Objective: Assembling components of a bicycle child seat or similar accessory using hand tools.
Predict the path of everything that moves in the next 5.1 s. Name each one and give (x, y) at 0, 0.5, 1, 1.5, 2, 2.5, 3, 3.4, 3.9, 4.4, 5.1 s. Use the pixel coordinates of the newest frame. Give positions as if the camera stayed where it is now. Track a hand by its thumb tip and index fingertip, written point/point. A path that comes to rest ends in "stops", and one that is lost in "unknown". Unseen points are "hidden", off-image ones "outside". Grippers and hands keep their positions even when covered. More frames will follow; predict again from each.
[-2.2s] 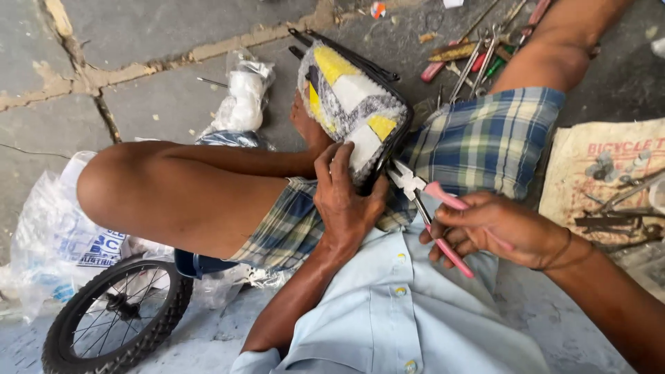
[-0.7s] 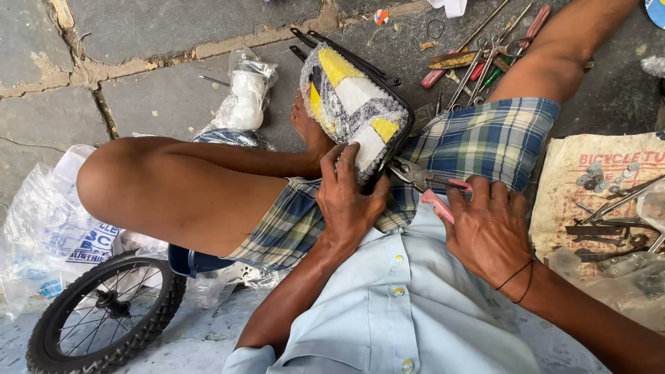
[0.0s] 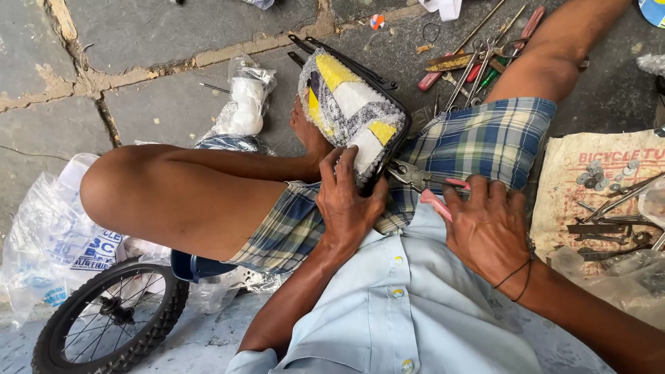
pink-handled pliers: (428, 186) (429, 191) (426, 194) (429, 192) (432, 201) (426, 192) (425, 185) (425, 191) (436, 199) (426, 181) (428, 180)
right hand: (449, 213)/(453, 189) (433, 220)/(437, 200) (432, 223)/(447, 218) (434, 224)/(451, 225) (438, 226)/(442, 233) (450, 212)/(456, 194) (450, 213)/(451, 190) (438, 220)/(436, 197) (433, 223)/(447, 240) (460, 212)/(461, 190) (455, 214)/(459, 186)

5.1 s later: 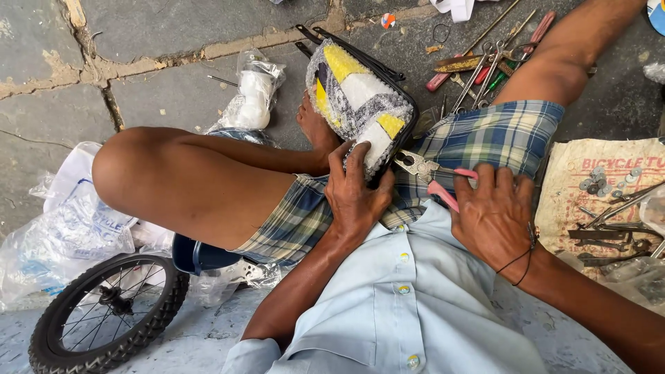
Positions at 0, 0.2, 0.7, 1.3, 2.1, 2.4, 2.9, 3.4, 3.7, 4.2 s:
pink-handled pliers: (433, 176) (435, 177) (431, 186) (457, 147) outside stops
yellow and grey padded child seat with black frame: (359, 100) (360, 98) (363, 100) (285, 105) outside outside outside outside outside outside
plastic-wrapped dark blue mudguard: hidden hidden hidden outside outside outside outside outside (169, 5) (173, 38)
left hand: (390, 174)/(366, 143) (389, 173)/(364, 142) (391, 176)/(369, 144) (276, 118)/(233, 115) outside outside outside outside (261, 19)/(252, 31) outside
right hand: (458, 211)/(463, 183) (456, 201)/(467, 173) (460, 214)/(462, 203) (438, 142)/(439, 157) outside outside outside outside outside outside

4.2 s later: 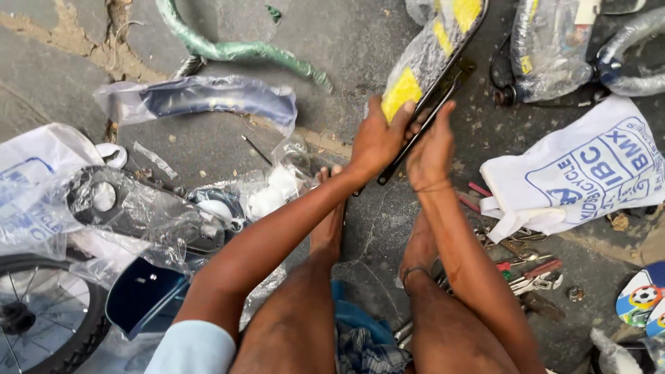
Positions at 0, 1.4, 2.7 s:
yellow and grey padded child seat with black frame: (434, 57) (452, 53) (443, 63)
left hand: (413, 104)/(385, 97) (385, 55)/(370, 37) (399, 86)/(429, 40)
right hand: (461, 99)/(430, 114) (444, 141)/(428, 173) (438, 147)/(411, 168)

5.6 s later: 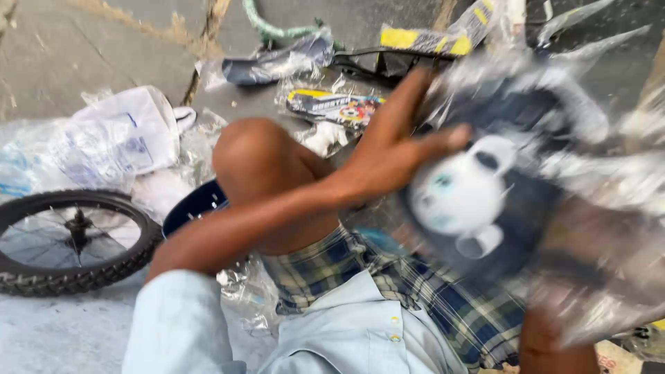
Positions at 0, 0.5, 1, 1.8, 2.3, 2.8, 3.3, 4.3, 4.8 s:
printed chain guard in plastic: (335, 107) (335, 107) (277, 46) (211, 117) stops
navy side panel with bear face: (478, 203) (586, 111) (518, 133) (424, 164) (399, 173) (394, 175) (402, 167) (393, 171) (400, 145)
navy side panel with bear face: (499, 177) (591, 116) (520, 137) (422, 166) (397, 175) (392, 177) (400, 169) (385, 170) (397, 144)
clear plastic bag: (530, 177) (582, 124) (527, 135) (444, 151) (423, 147) (412, 151) (409, 156) (380, 157) (379, 150)
left hand: (456, 130)/(433, 73) (411, 54)/(396, 32) (314, 89)/(313, 89) (442, 186)/(419, 163) (391, 158)/(393, 157) (394, 167)/(391, 146) (383, 158)/(385, 159) (347, 92)/(346, 81) (384, 96)/(386, 103)
right hand: (495, 109)/(501, 88) (631, 107)/(632, 95) unknown

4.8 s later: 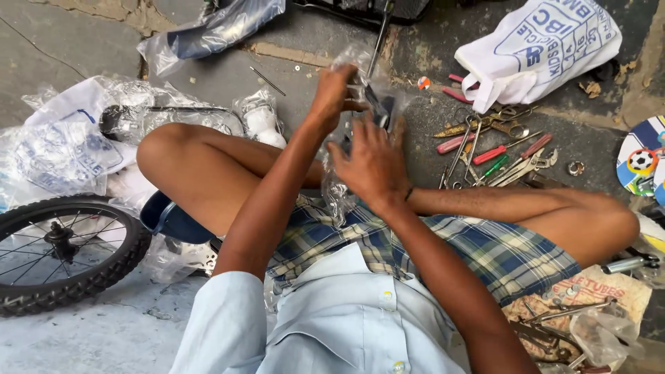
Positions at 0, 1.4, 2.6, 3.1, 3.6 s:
navy side panel with bear face: (376, 119) (436, 138) (654, 115) (614, 116) (577, 117)
navy side panel with bear face: (372, 119) (438, 144) outside (621, 105) (578, 94)
clear plastic bag: (353, 130) (412, 183) outside (144, 95) (161, 166)
left hand: (353, 66)/(358, 72) (377, 131)/(374, 105) (391, 158)/(375, 91) unknown
right hand: (337, 144)/(355, 126) (467, 118)/(462, 128) outside/(646, 152) unknown

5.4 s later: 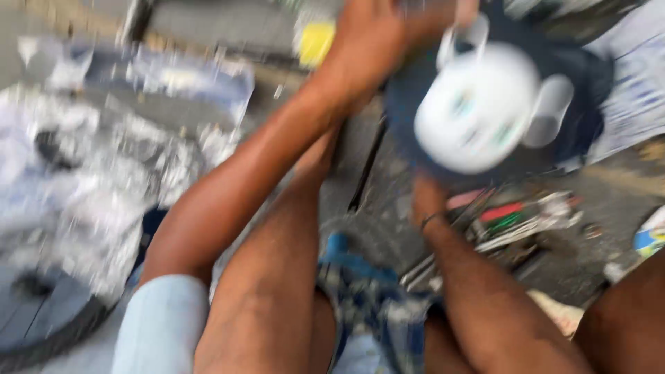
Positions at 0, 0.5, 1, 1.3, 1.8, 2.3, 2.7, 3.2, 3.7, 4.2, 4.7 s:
yellow and grey padded child seat with black frame: (338, 44) (374, 21) (406, 1) outside outside (419, 2) (415, 16) (423, 23) (407, 21) (405, 23) (413, 24)
navy side panel with bear face: (494, 104) (548, 70) (608, 34) (526, 19) (514, 17) (497, 11) outside (463, 1) outside outside outside
navy side panel with bear face: (519, 114) (511, 57) stops

